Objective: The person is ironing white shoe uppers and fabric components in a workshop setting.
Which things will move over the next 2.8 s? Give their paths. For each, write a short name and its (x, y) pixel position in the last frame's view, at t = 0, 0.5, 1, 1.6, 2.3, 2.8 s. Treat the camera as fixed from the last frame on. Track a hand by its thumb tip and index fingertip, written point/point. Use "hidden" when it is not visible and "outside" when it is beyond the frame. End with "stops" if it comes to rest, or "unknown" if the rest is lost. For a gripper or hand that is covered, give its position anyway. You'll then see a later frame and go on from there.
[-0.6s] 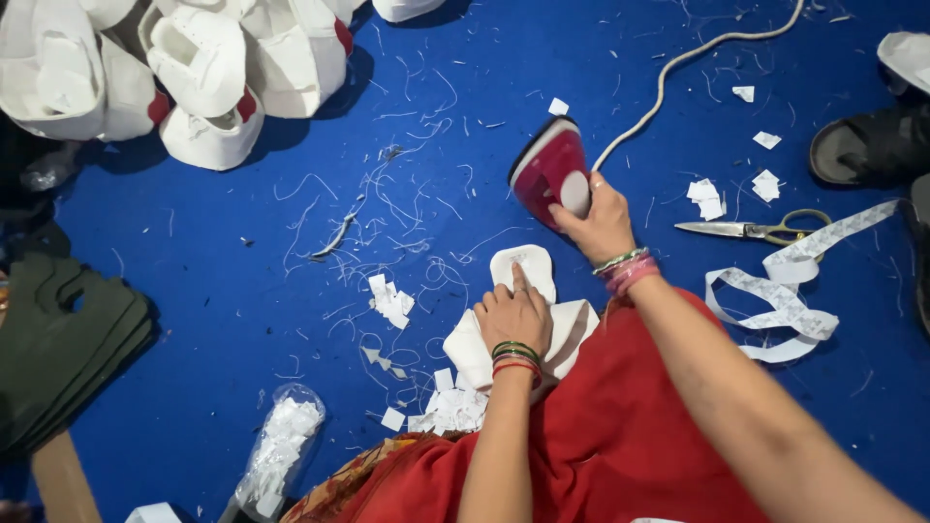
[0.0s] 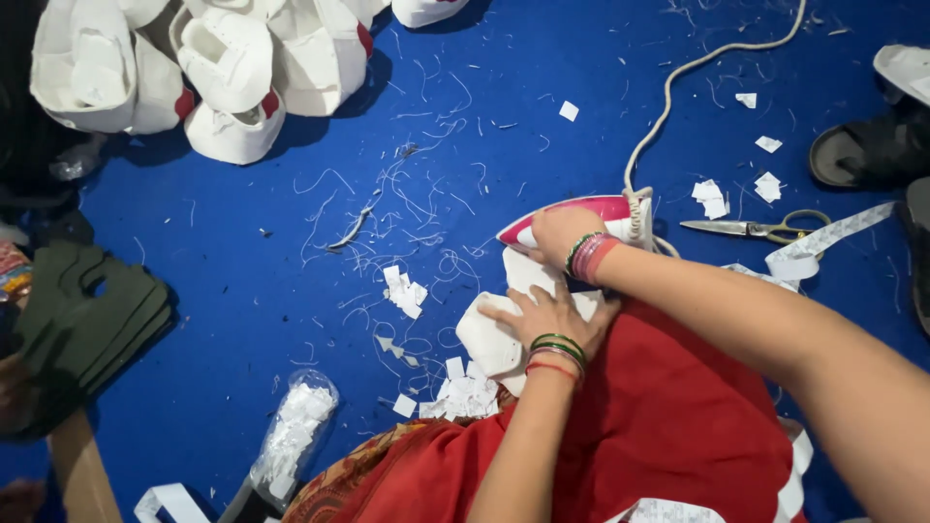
pink and white electric iron: (578, 224) (565, 227) (570, 207) (559, 230) (578, 162) (563, 188)
white fabric shoe upper: (529, 320) (529, 319) (532, 314) (536, 317) (535, 300) hidden
left hand: (599, 300)/(544, 274) (594, 324)/(553, 285) (595, 316)/(551, 281) (589, 321)/(541, 281) (568, 303)/(544, 279) outside
right hand: (527, 252)/(551, 234) (515, 253)/(538, 232) (525, 242)/(543, 216) (518, 248)/(540, 224) (574, 173)/(597, 166) (553, 223)/(564, 212)

